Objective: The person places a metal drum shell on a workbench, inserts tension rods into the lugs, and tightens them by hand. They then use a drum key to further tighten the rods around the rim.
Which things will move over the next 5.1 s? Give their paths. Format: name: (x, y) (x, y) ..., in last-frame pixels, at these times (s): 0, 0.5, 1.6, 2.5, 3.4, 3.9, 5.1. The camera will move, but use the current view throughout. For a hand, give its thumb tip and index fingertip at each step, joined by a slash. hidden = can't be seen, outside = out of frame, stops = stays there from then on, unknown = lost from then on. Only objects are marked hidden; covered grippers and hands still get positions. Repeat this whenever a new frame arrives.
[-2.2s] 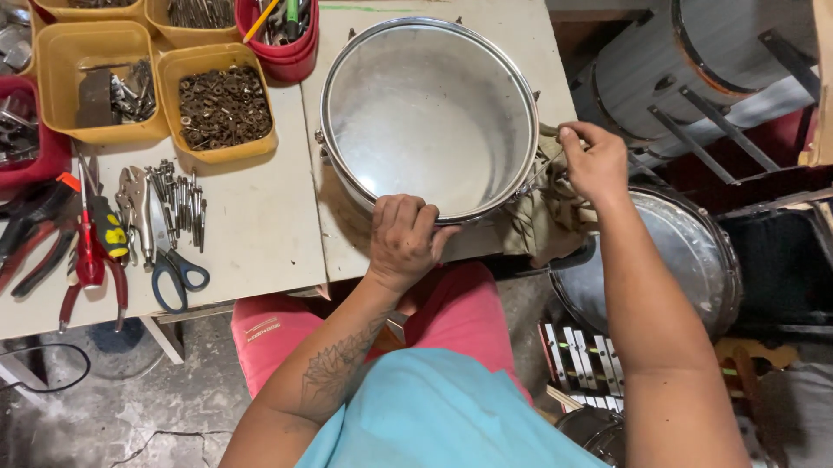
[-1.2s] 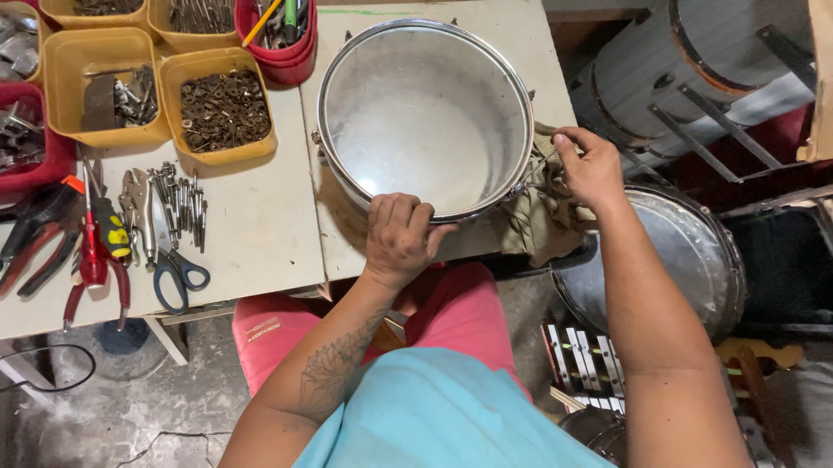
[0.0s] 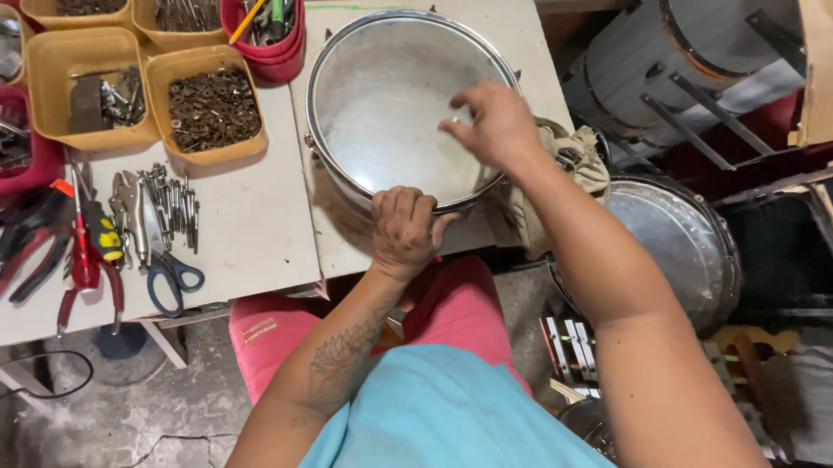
metal drum with chrome rim: (414, 113) (418, 112) (403, 112) (403, 112) (413, 118) (383, 122) (380, 120)
metal socket wrench (drum key): (474, 133) (550, 165) (526, 190) (526, 163) (581, 174) (568, 207) (491, 176)
left hand: (457, 208)/(430, 206) (459, 215)/(431, 208) (457, 211)/(434, 205) (454, 219)/(435, 204) (385, 175)/(351, 192) (371, 128)/(391, 128) (395, 221)/(384, 205)
right hand: (436, 125)/(451, 111) (595, 155)/(591, 151) (521, 233)/(536, 211) (497, 179)/(525, 147) (574, 154)/(577, 141) (555, 207)/(554, 196) (477, 188)/(472, 166)

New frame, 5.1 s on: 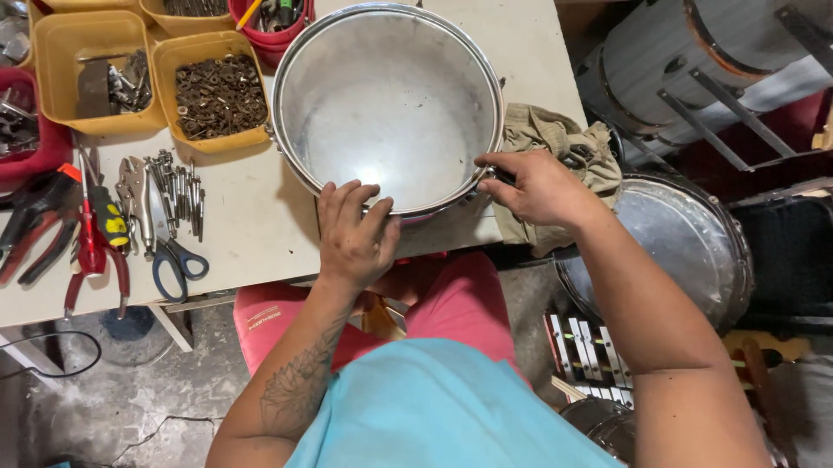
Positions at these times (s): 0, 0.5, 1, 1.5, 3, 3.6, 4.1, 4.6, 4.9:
metal socket wrench (drum key): (500, 174) (492, 172) (500, 164) (482, 183) (507, 188) (530, 176) (518, 187) (443, 203) (436, 195)
left hand: (399, 218)/(389, 201) (405, 222)/(394, 198) (376, 278)/(364, 258) (315, 341)/(302, 322) (283, 334)/(269, 316) (430, 230)/(416, 209) (434, 223)/(418, 205) (426, 223)/(416, 207) (413, 220)/(412, 208)
right hand: (485, 186)/(481, 163) (480, 176)/(485, 156) (484, 163)/(496, 153) (465, 185)/(465, 157) (497, 201)/(505, 165) (547, 202)/(550, 175) (548, 242)/(533, 214) (417, 222)/(426, 202) (407, 222)/(417, 202)

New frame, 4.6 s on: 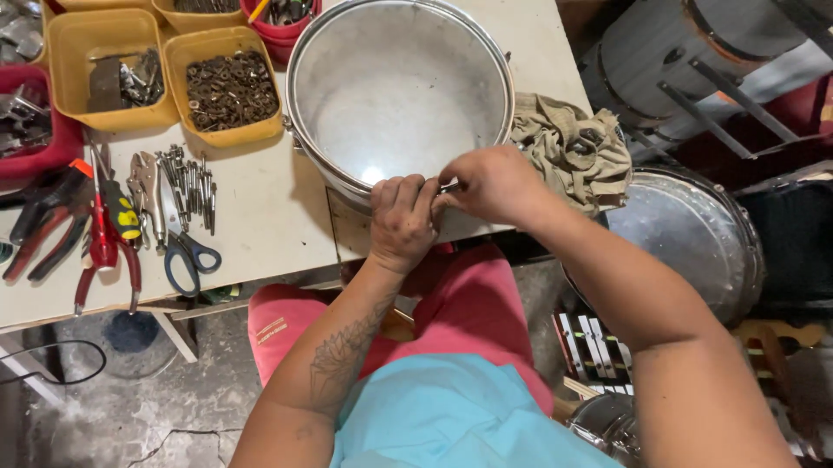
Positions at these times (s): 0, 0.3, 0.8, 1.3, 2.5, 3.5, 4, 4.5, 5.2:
metal drum with chrome rim: (401, 96) (399, 97) (399, 99) (398, 101) (426, 117) (410, 94) stops
metal socket wrench (drum key): (462, 179) (456, 169) (479, 126) (491, 107) (537, 106) (513, 86) (503, 90) (510, 91) (505, 131)
left hand: (448, 195)/(436, 181) (435, 193)/(433, 182) (445, 198)/(435, 187) (443, 198)/(432, 186) (374, 161)/(355, 181) (356, 127)/(341, 150) (373, 131)/(362, 135) (456, 195)/(445, 191) (427, 187)/(387, 186)
right hand: (437, 200)/(444, 180) (427, 198)/(437, 178) (435, 97)/(461, 97) (491, 121)/(513, 96) (548, 142)/(553, 140) (514, 118)/(525, 125) (515, 116)/(520, 108) (523, 114)/(514, 112) (510, 125)/(497, 108)

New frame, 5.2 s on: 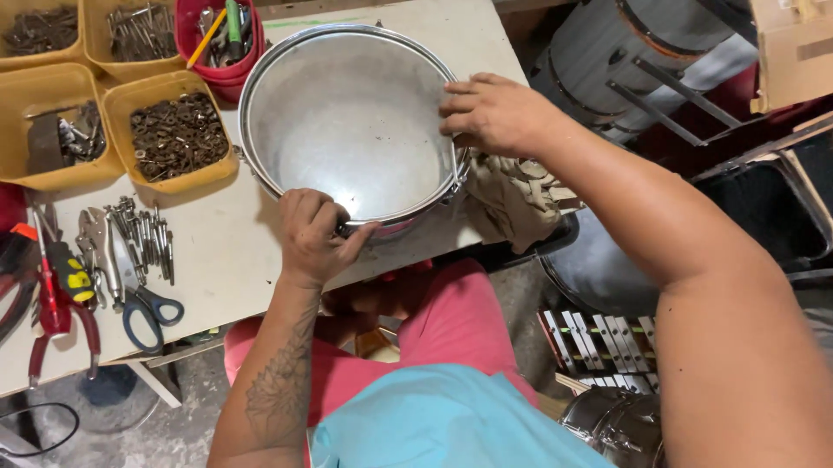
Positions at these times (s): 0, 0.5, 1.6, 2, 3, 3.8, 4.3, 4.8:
metal drum with chrome rim: (354, 127) (353, 122) (351, 131) (356, 124) (358, 119) (363, 119) (370, 115) (370, 110)
metal socket wrench (drum key): (454, 153) (486, 149) (501, 150) (530, 133) (484, 136) (494, 139) (514, 140) (499, 166)
left hand: (378, 221)/(337, 224) (389, 216)/(353, 221) (386, 208)/(358, 229) (306, 164)/(289, 185) (421, 224)/(410, 191) (432, 205)/(405, 208) (451, 189)/(426, 193) (446, 189)/(428, 190)
right hand: (457, 148)/(444, 132) (509, 147)/(504, 134) (485, 156)/(497, 136) (514, 141)/(519, 125) (478, 145)/(475, 123) (490, 157)/(486, 129) (536, 157)/(536, 132) (498, 225)/(493, 209)

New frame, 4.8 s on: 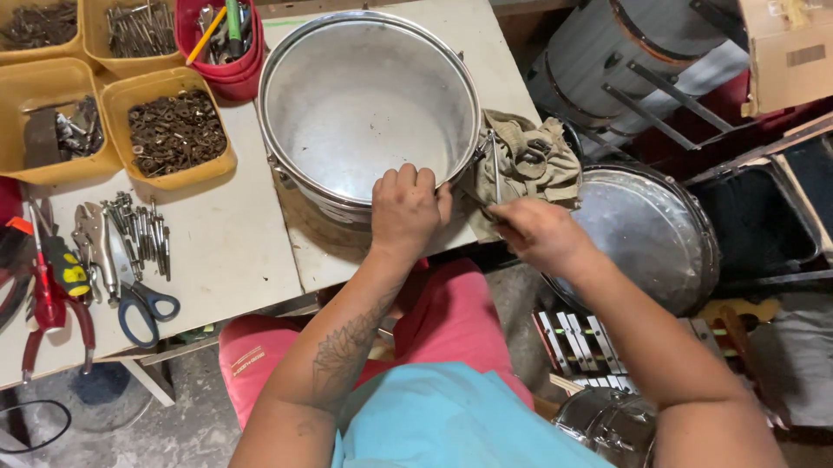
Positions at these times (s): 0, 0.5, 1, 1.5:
metal drum with chrome rim: (370, 112) (363, 119) stops
metal socket wrench (drum key): (496, 169) (447, 174) (431, 115) (451, 92)
left hand: (443, 190)/(425, 191) (400, 195)/(403, 179) (446, 202)/(409, 186) (428, 195)/(417, 191)
right hand: (494, 226)/(489, 211) (425, 190)/(432, 176) (394, 103)/(424, 90) (425, 79)/(449, 84)

